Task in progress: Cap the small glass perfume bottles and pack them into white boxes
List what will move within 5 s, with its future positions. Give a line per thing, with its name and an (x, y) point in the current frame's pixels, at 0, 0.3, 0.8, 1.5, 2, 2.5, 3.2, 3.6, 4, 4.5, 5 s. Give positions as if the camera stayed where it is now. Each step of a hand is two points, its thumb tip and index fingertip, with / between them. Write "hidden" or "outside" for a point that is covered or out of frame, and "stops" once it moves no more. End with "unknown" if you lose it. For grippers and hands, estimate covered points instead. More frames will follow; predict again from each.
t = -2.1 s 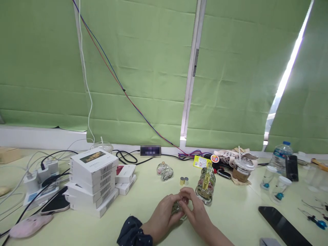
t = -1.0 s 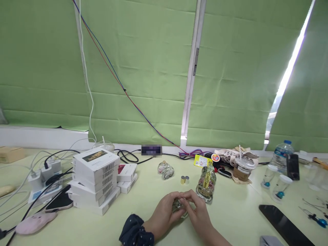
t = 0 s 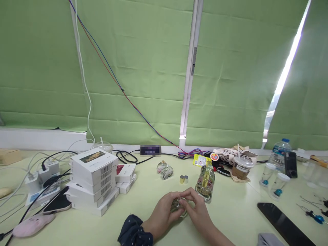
silver bottle cap: hidden hidden (187, 195) (187, 196) (187, 195) (187, 189) (181, 193) (181, 194) (181, 196) stops
left hand: (183, 209)/(184, 197) (182, 209)/(183, 198) (181, 210)/(179, 202) (181, 210)/(180, 200) (181, 210)/(180, 200) (181, 210)/(180, 200) (180, 210)/(180, 188) (181, 211)/(182, 190) (182, 210)/(182, 196) (181, 210)/(182, 196) (181, 210)/(181, 198)
right hand: (180, 198)/(181, 199) (180, 198)/(181, 197) (192, 190)/(186, 187) (191, 200)/(182, 194) (189, 197)/(182, 193) (188, 190)/(186, 188) (187, 193)/(184, 188) (184, 195)/(181, 189) (182, 198)/(180, 192) (182, 198)/(180, 192) (181, 200)/(179, 195)

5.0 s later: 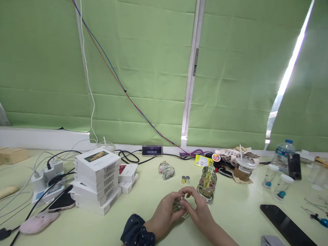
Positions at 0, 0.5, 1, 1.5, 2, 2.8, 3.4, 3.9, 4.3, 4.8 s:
round clear glass perfume bottle: (180, 207) (181, 208) (182, 207) (193, 196) (195, 195) (198, 193) (202, 188) (207, 187) stops
silver bottle cap: (182, 198) (182, 197) (184, 197) hidden hidden hidden hidden hidden (210, 178) (210, 178)
left hand: (183, 210)/(183, 198) (185, 226)/(182, 188) (172, 190)/(172, 181) (171, 190)/(170, 184) (170, 192)/(170, 186) (170, 192)/(171, 187) (170, 193)/(171, 188) (167, 192)/(168, 183) (169, 189)/(169, 177) (170, 186)/(170, 177)
right hand: (183, 200)/(181, 195) (182, 208)/(180, 191) (185, 210)/(179, 190) (197, 198)/(190, 188) (199, 196)/(194, 186) (206, 192)/(196, 186) (208, 188)/(200, 184) (203, 188)/(195, 182) (192, 194)/(186, 189) (191, 194)/(186, 185)

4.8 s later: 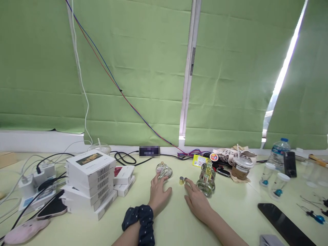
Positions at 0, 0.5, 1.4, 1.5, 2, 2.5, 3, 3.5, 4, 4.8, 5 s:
round clear glass perfume bottle: (166, 174) (166, 174) (164, 179) (164, 179) (166, 186) (172, 191) (177, 198) (181, 204) stops
silver bottle cap: (186, 180) (187, 186) (189, 198) (190, 201) (189, 201) (190, 203) stops
left hand: (167, 188)/(168, 179) (168, 187)/(171, 180) (165, 184)/(163, 175) (164, 186)/(164, 173) (167, 189)/(171, 179) (171, 190)/(173, 183) (178, 199)/(178, 185) (180, 206)/(184, 192) (181, 206)/(186, 193) (180, 205)/(186, 193) (180, 205)/(184, 197)
right hand: (189, 195)/(184, 187) (192, 191)/(186, 190) (186, 186)/(190, 198) (185, 187)/(192, 199) (184, 202)/(187, 203) (194, 181)/(195, 184) (191, 186)/(190, 186) (185, 194)/(184, 189) (181, 194)/(182, 190) (182, 194)/(182, 191) (190, 187)/(187, 186)

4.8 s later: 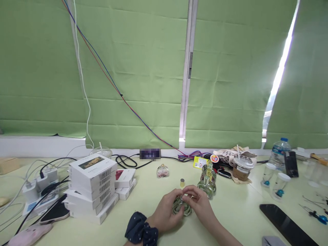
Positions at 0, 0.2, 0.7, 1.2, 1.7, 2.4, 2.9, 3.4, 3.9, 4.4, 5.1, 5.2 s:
silver bottle cap: (191, 205) (191, 205) (193, 205) (195, 195) (187, 186) (189, 180) (184, 187) (182, 190) (183, 190) (183, 194) stops
left hand: (181, 207)/(187, 195) (181, 207)/(185, 198) (181, 208)/(184, 198) (181, 208)/(184, 199) (180, 208)/(184, 198) (180, 208)/(183, 199) (180, 208)/(182, 194) (180, 208)/(181, 189) (180, 209)/(181, 187) (180, 208)/(185, 193) (180, 209)/(186, 199) (179, 210)/(185, 199)
right hand: (182, 196)/(183, 193) (190, 188)/(188, 188) (195, 213)/(190, 206) (196, 196)/(189, 195) (186, 188)/(181, 184) (185, 182)/(187, 182) (182, 190)/(181, 187) (178, 194)/(178, 194) (178, 194)/(178, 193) (179, 198)/(178, 197) (179, 201)/(180, 196) (180, 202)/(180, 197)

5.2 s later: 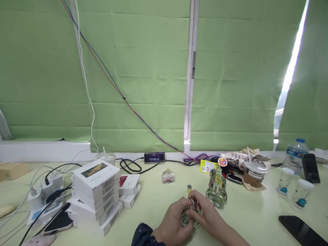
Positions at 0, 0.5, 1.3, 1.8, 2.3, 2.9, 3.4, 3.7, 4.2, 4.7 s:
round clear glass perfume bottle: (190, 218) (190, 218) (208, 201) stops
silver bottle cap: (192, 204) (192, 205) (204, 196) (211, 190) stops
glass perfume bottle with pink tint: (168, 177) (168, 177) (168, 177) (168, 177) (168, 177) (169, 177) (168, 184) (170, 186) (170, 188) (177, 200)
gold bottle cap: (189, 189) (189, 189) (189, 189) (189, 189) (189, 190) (187, 210) (185, 211) (187, 204) (196, 206) (196, 205)
left hand: (188, 221)/(195, 209) (175, 205)/(175, 188) (169, 196)/(168, 188) (166, 195)/(166, 189) (166, 186)/(162, 177) (170, 178)/(166, 170) (169, 183)/(167, 181) (172, 186)/(170, 183) (172, 188)/(171, 185) (178, 197)/(177, 195)
right hand: (189, 212)/(189, 206) (197, 223)/(190, 206) (216, 198)/(208, 191) (195, 211)/(186, 197) (190, 210)/(186, 195) (193, 209)/(186, 207) (184, 206)/(184, 210) (187, 196)/(188, 206) (194, 205)/(194, 209) (195, 206)/(195, 209)

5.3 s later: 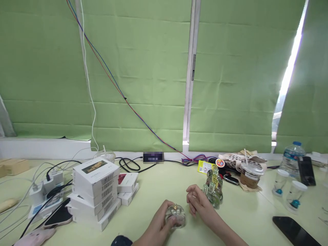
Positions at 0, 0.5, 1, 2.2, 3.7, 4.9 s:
gold bottle cap: hidden hidden hidden (192, 210) (179, 208) (179, 209)
left hand: (176, 215)/(177, 212) (179, 222)/(181, 217) (176, 224)/(180, 208) stops
right hand: (188, 193)/(189, 195) (182, 209)/(181, 205) (178, 212)/(179, 200) (197, 214)/(188, 213) (179, 212)/(180, 195) (179, 214)/(179, 199)

